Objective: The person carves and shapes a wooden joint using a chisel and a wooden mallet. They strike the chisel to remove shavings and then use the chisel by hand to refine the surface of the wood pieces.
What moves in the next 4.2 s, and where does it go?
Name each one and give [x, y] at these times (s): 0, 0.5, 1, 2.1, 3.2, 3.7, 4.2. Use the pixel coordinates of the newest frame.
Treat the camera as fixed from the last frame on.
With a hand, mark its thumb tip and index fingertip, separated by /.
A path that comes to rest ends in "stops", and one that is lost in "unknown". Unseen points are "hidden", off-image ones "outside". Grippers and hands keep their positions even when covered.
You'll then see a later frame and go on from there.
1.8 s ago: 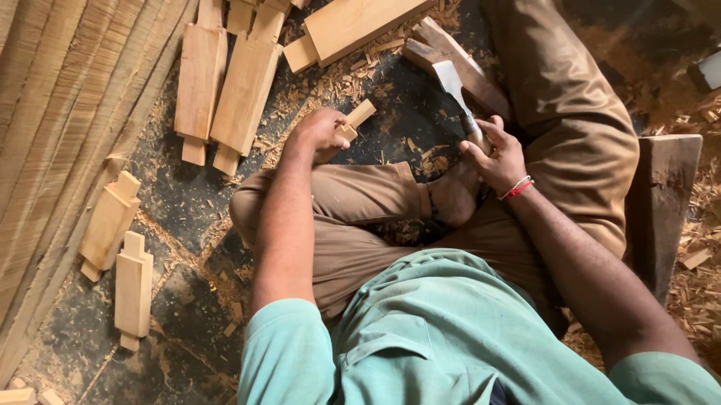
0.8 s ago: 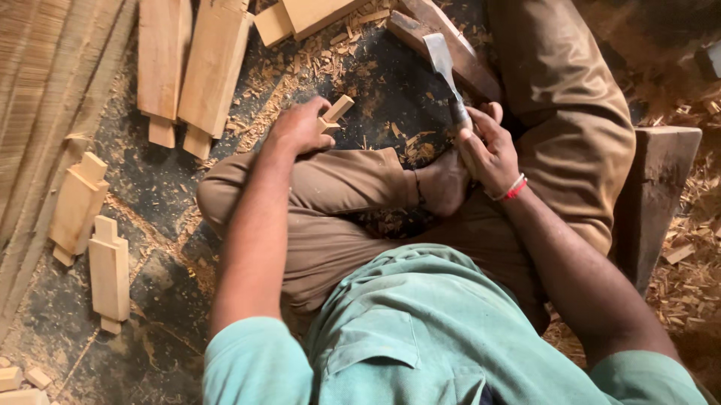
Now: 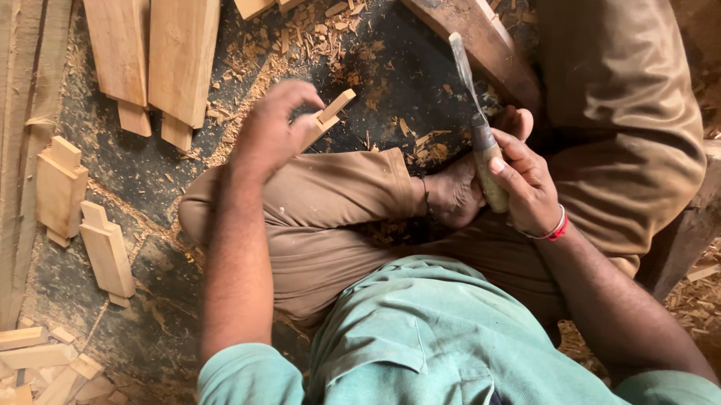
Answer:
wooden-handled chisel: [480, 126] [405, 131] [259, 88] hidden [217, 83] hidden hidden
light wooden piece with tenon: [313, 126] [294, 134] [294, 134] [294, 134] [294, 134] hidden hidden
left hand: [312, 121]/[316, 106] [429, 175]/[451, 164] [295, 99]/[272, 75] [302, 105]/[329, 64] [275, 81]/[246, 68] [310, 129]/[285, 110] [321, 114]/[298, 92]
right hand: [493, 163]/[481, 131] [435, 163]/[408, 154] [459, 88]/[476, 50] [197, 171]/[210, 106] [266, 128]/[269, 100] [253, 191]/[268, 125] [193, 198]/[203, 109]

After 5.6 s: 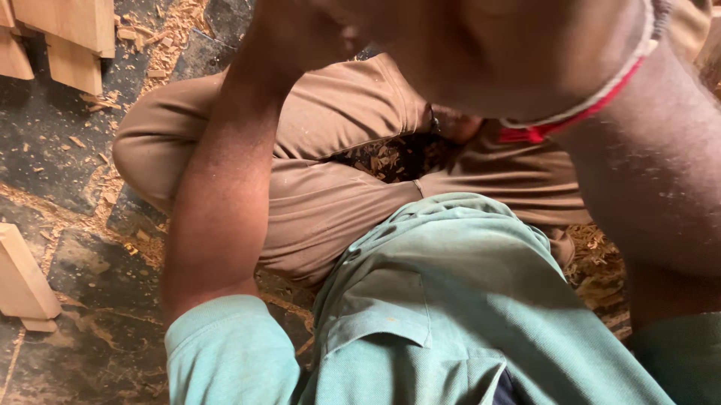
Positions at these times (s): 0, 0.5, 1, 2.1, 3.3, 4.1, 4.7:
right hand: [311, 99]/[339, 36] [172, 109]/[217, 40] [123, 65]/[174, 8] [139, 83]/outside [176, 132]/[208, 26] [178, 130]/[150, 3] [108, 161]/outside

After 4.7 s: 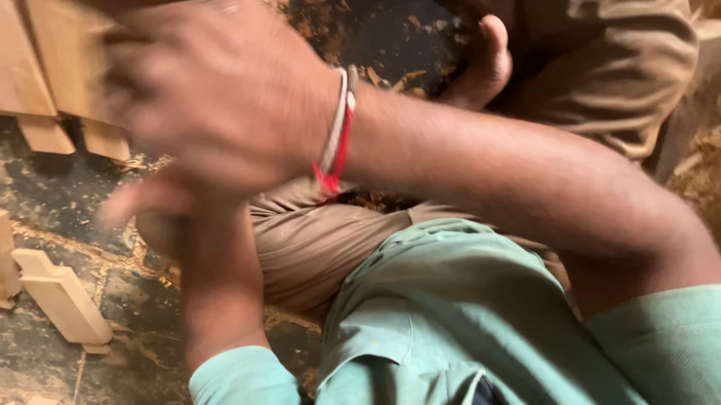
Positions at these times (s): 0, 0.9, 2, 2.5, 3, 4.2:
wooden-handled chisel: hidden hidden hidden hidden [226, 49] [368, 65]
left hand: [82, 190]/[129, 106] [140, 137]/[182, 89] [172, 85]/[189, 36] [200, 96]/[187, 35] [249, 80]/[208, 1] [216, 97]/[257, 23]
right hand: [116, 227]/[157, 104] [129, 192]/[182, 116] [130, 193]/[152, 94] [118, 192]/[172, 108] [282, 90]/outside [392, 126]/[367, 103]

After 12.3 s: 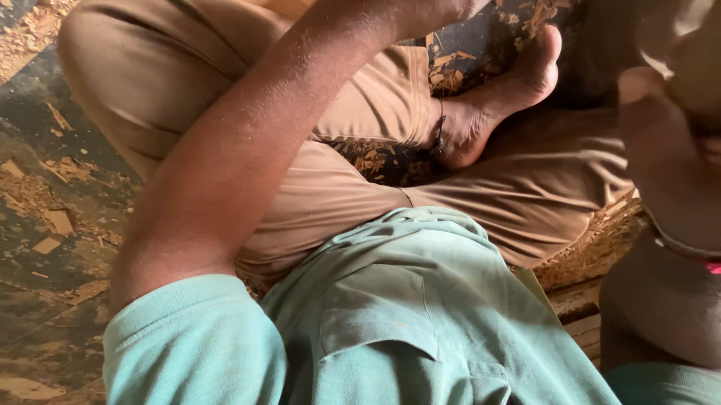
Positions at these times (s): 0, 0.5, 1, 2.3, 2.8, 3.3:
tapered wooden mallet: [699, 68] [713, 63] [708, 20] [720, 47] outside outside
right hand: [610, 115]/[662, 72] [607, 98]/[665, 57] [592, 76]/outside [620, 114]/[669, 75] [605, 67]/outside [625, 52]/outside

